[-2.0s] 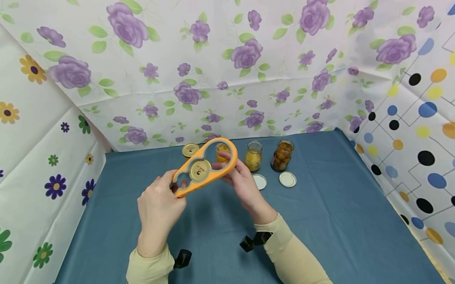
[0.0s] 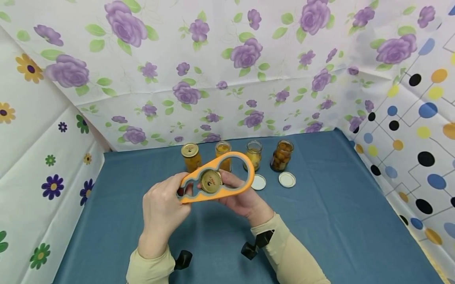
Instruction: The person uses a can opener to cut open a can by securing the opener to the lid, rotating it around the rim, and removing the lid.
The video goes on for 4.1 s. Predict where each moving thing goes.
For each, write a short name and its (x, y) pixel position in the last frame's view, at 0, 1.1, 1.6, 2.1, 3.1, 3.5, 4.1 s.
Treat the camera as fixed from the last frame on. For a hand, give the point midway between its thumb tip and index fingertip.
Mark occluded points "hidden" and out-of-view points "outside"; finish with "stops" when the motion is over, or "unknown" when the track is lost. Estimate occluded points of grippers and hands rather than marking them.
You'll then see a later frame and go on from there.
orange jar opener: (216, 178) (210, 174) (204, 171) (203, 171) (203, 171) (203, 171) (189, 167)
gold jar lid with white underside: (211, 181) (218, 167) (231, 174) (228, 181) (226, 185) stops
left hand: (186, 181) (180, 176) (175, 175) (175, 175) (175, 176) (174, 175) (163, 174)
right hand: (210, 173) (214, 167) (224, 172) (221, 182) (220, 186) (219, 186) (216, 178)

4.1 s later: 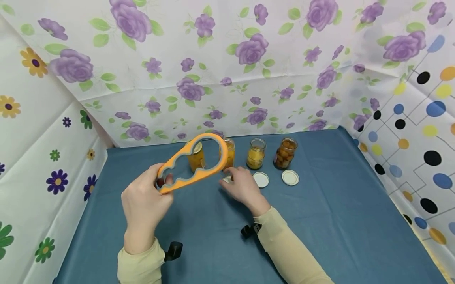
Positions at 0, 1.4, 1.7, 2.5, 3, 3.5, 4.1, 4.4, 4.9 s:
orange jar opener: (193, 164) (185, 163) (193, 165) (210, 174) (216, 180) (217, 181) (218, 182) (217, 181) (216, 172)
gold jar lid with white underside: (194, 148) (194, 149) (194, 151) (215, 172) (211, 180) (213, 182) (214, 183) (213, 182) (214, 174)
glass jar of orange fruit: (197, 160) (196, 158) (198, 160) (221, 177) (218, 182) (220, 184) (220, 185) (219, 184) (217, 183)
left hand: (167, 170) (160, 172) (171, 171) (188, 169) (194, 169) (192, 176) (190, 181) stops
right hand: (219, 176) (190, 157) (189, 160) (207, 177) (205, 185) (207, 188) (208, 190) (204, 187) (203, 179)

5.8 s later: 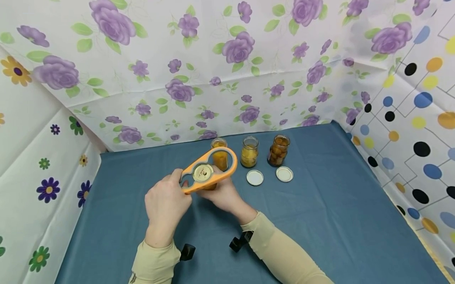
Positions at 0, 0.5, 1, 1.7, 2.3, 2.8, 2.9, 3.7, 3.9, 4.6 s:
orange jar opener: (208, 170) (198, 166) (177, 166) (167, 167) (169, 168) (172, 167) (174, 168) (196, 173) (198, 176) (193, 176)
gold jar lid with white underside: (203, 173) (193, 168) (173, 169) (162, 170) (165, 171) (168, 171) (170, 171) (191, 176) stops
glass jar of orange fruit: (208, 183) (208, 179) (200, 173) (187, 156) (188, 157) stops
left hand: (183, 178) (173, 177) (154, 182) (146, 183) (148, 183) (152, 182) (154, 182) (172, 181) (173, 182) (171, 177)
right hand: (196, 179) (197, 177) (190, 172) (182, 156) (182, 155) (192, 168) (191, 170) (191, 175) (192, 176) (190, 182)

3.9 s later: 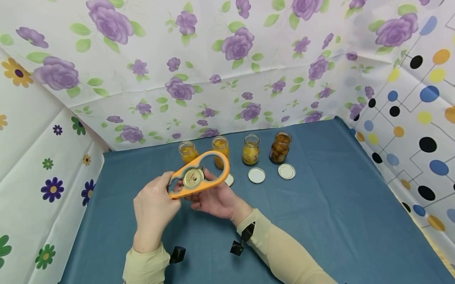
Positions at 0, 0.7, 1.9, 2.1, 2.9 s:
orange jar opener: (199, 175) (193, 175) (164, 167) (156, 174) (146, 195)
left hand: (174, 181) (172, 176) (147, 178) (143, 186) (139, 206)
right hand: (193, 175) (191, 180) (193, 187) (200, 189) (261, 193)

